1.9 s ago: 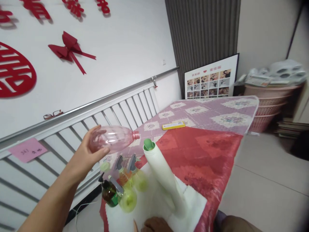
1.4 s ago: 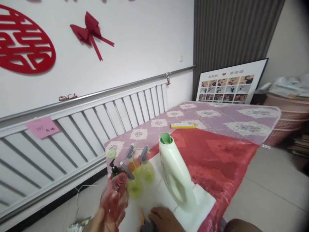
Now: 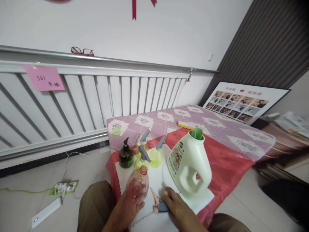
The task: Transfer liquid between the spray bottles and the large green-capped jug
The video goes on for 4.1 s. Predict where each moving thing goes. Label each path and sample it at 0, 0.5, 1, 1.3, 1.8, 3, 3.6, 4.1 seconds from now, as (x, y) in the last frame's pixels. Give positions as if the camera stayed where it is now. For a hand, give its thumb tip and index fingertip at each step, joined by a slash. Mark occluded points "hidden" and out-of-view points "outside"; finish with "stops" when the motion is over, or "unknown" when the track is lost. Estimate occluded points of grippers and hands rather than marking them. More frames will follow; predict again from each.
pink translucent spray bottle: hidden (140, 186) (142, 188) (142, 188) (145, 190) (144, 192) stops
gray and peach trigger spray head: (161, 205) (198, 187) (216, 168) (228, 162) (177, 167) (165, 172) stops
right hand: (174, 209)/(160, 197) (197, 196)/(192, 181) (223, 173)/(205, 158) (231, 167)/(212, 157) (184, 172)/(173, 169) (160, 180)/(158, 173) (162, 179)/(158, 170) (160, 180)/(157, 174)

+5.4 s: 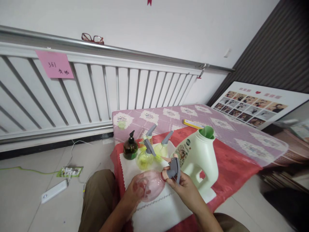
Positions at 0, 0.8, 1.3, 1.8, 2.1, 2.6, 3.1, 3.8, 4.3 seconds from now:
gray and peach trigger spray head: (173, 170) (175, 175) (175, 175) (175, 173) (175, 172) (176, 175) (175, 177) (176, 174) (178, 173)
left hand: (143, 187)/(144, 175) (148, 197)/(141, 172) (136, 181)/(135, 169) (145, 197)/(136, 172) (146, 199)/(137, 172) (148, 200)/(137, 172) (136, 183)/(134, 171) (148, 200)/(138, 174) (149, 201)/(140, 174)
right hand: (165, 177)/(164, 170) (164, 176)/(167, 173) (163, 174)/(167, 169) (164, 175)/(165, 172) (166, 177)/(164, 175) (166, 179)/(166, 178) (165, 180)/(164, 180) (167, 177)/(167, 172) (171, 180)/(169, 171)

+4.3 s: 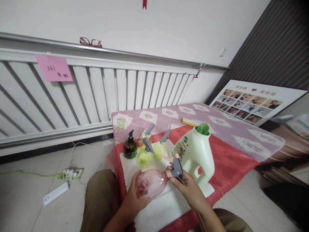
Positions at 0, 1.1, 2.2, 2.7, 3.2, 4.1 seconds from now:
gray and peach trigger spray head: (176, 169) (176, 171) (174, 169) (173, 170) (172, 170) (165, 167)
left hand: (149, 198)/(140, 172) (152, 198)/(138, 172) (149, 203)/(142, 177) (150, 201)/(141, 176) (151, 202)/(141, 176) (154, 201)/(141, 175)
right hand: (169, 176)/(167, 168) (166, 176)/(166, 174) (166, 170)/(164, 171) unknown

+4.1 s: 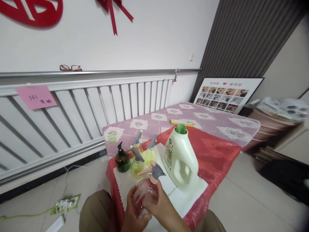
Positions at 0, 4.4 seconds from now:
pink translucent spray bottle: (145, 195) (159, 174)
gray and peach trigger spray head: (155, 172) (161, 158)
left hand: (149, 211)/(135, 187) (160, 164)/(159, 169)
right hand: (145, 200)/(149, 177) (207, 181)/(206, 178)

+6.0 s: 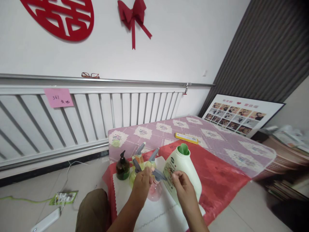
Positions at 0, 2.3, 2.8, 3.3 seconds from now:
pink translucent spray bottle: (154, 190) hidden hidden (155, 199)
gray and peach trigger spray head: (158, 175) (118, 205) (121, 198) (124, 199)
right hand: (173, 173)/(173, 176) (128, 210)/(122, 201) (126, 214)/(125, 199) (184, 199)/(186, 190)

